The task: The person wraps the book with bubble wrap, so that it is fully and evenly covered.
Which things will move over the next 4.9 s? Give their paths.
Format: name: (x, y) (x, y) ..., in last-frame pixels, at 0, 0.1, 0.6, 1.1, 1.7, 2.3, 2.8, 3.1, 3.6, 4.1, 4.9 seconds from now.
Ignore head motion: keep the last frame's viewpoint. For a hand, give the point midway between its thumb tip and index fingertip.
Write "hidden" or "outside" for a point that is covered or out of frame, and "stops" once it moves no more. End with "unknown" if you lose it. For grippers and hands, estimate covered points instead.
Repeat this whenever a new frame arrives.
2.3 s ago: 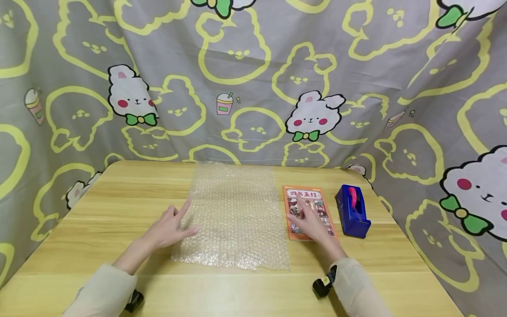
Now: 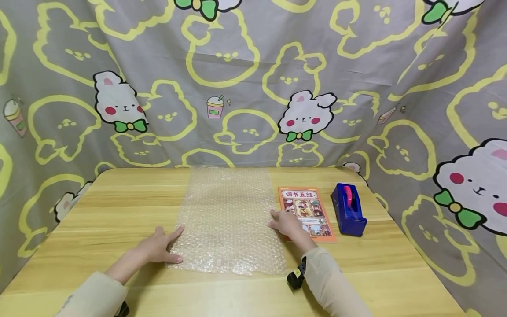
left hand: (181, 246) (180, 246) (178, 243) (176, 238) (172, 235) (170, 232) (170, 228) (171, 225) (171, 222) (176, 224) (251, 229)
right hand: (270, 218) (269, 218) (268, 220) (268, 223) (265, 229) (262, 233) (262, 234) (261, 234) (260, 233) (261, 230) (289, 222)

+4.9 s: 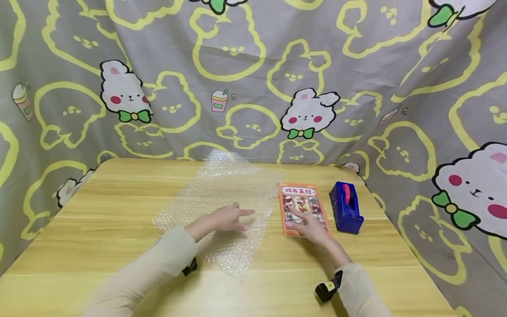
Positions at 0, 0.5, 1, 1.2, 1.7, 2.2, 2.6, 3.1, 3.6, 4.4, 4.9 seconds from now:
orange illustrated book: (303, 210) (303, 210) (303, 209) (303, 209) (305, 210) (305, 211) (306, 207) (299, 194) (280, 189) (253, 190) (235, 192)
left hand: (251, 222) (284, 217) (296, 222) (297, 225) (293, 218) (292, 217) (291, 212) (277, 200) (257, 198) (230, 199) (212, 201)
right hand: (288, 217) (314, 214) (319, 217) (319, 218) (322, 221) (321, 220) (322, 220) (320, 208) (302, 201) (275, 199) (256, 199)

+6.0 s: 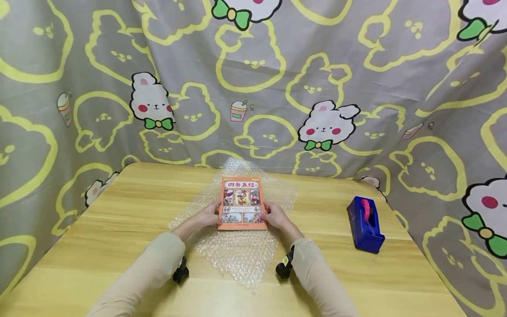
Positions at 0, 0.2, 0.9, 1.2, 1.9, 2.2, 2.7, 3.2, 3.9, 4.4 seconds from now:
right hand: (260, 209) (259, 209) (264, 212) (265, 213) (264, 214) (262, 214) (263, 216) (264, 212) (265, 246) (263, 255)

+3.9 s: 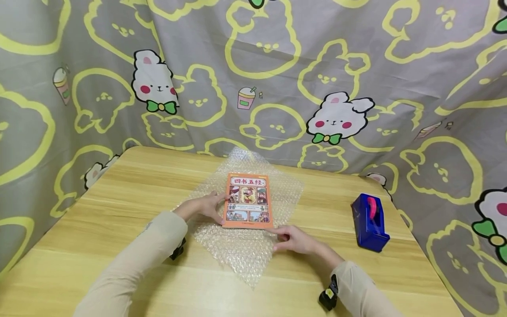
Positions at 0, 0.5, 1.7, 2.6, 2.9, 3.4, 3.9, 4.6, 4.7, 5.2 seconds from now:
clear bubble wrap sheet: (242, 220) (242, 220) (242, 209) (243, 198) (243, 198) (243, 198) (244, 197) (243, 198) (244, 199) (249, 209)
orange illustrated book: (248, 200) (248, 200) (248, 200) (248, 200) (248, 200) (248, 200) (248, 200) (248, 202) (249, 203) (253, 210)
left hand: (227, 211) (227, 211) (227, 212) (230, 203) (228, 206) (226, 210) (227, 209) (231, 213) (231, 214) (235, 224)
right hand: (269, 241) (267, 249) (269, 231) (268, 223) (271, 222) (263, 213) (261, 216) (260, 218) (261, 218) (267, 230)

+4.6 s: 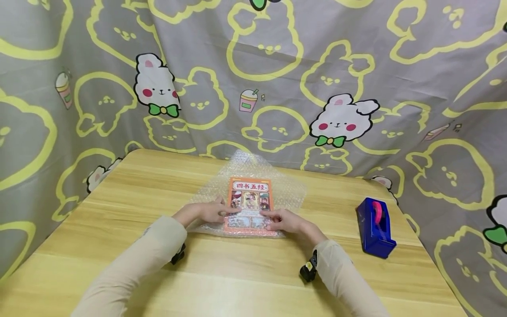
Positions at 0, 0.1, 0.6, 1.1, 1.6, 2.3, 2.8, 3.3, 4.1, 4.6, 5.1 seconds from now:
clear bubble wrap sheet: (246, 202) (246, 202) (252, 213) (256, 220) (253, 222) (254, 220) (256, 218) (255, 226) stops
orange illustrated book: (250, 205) (251, 206) (256, 214) (259, 224) stops
left hand: (233, 217) (233, 218) (237, 228) (240, 238) (240, 242) (240, 242) (241, 241) stops
right hand: (263, 222) (263, 222) (269, 234) (274, 245) (279, 182) (277, 184) (278, 181) (281, 201) stops

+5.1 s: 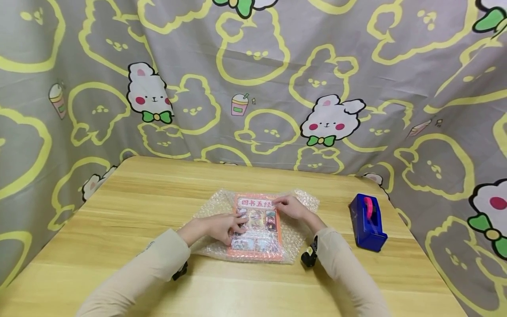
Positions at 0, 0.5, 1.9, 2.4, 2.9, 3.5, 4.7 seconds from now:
right hand: (274, 204) (273, 204) (295, 202) (316, 204) (314, 202) (302, 207) (270, 211)

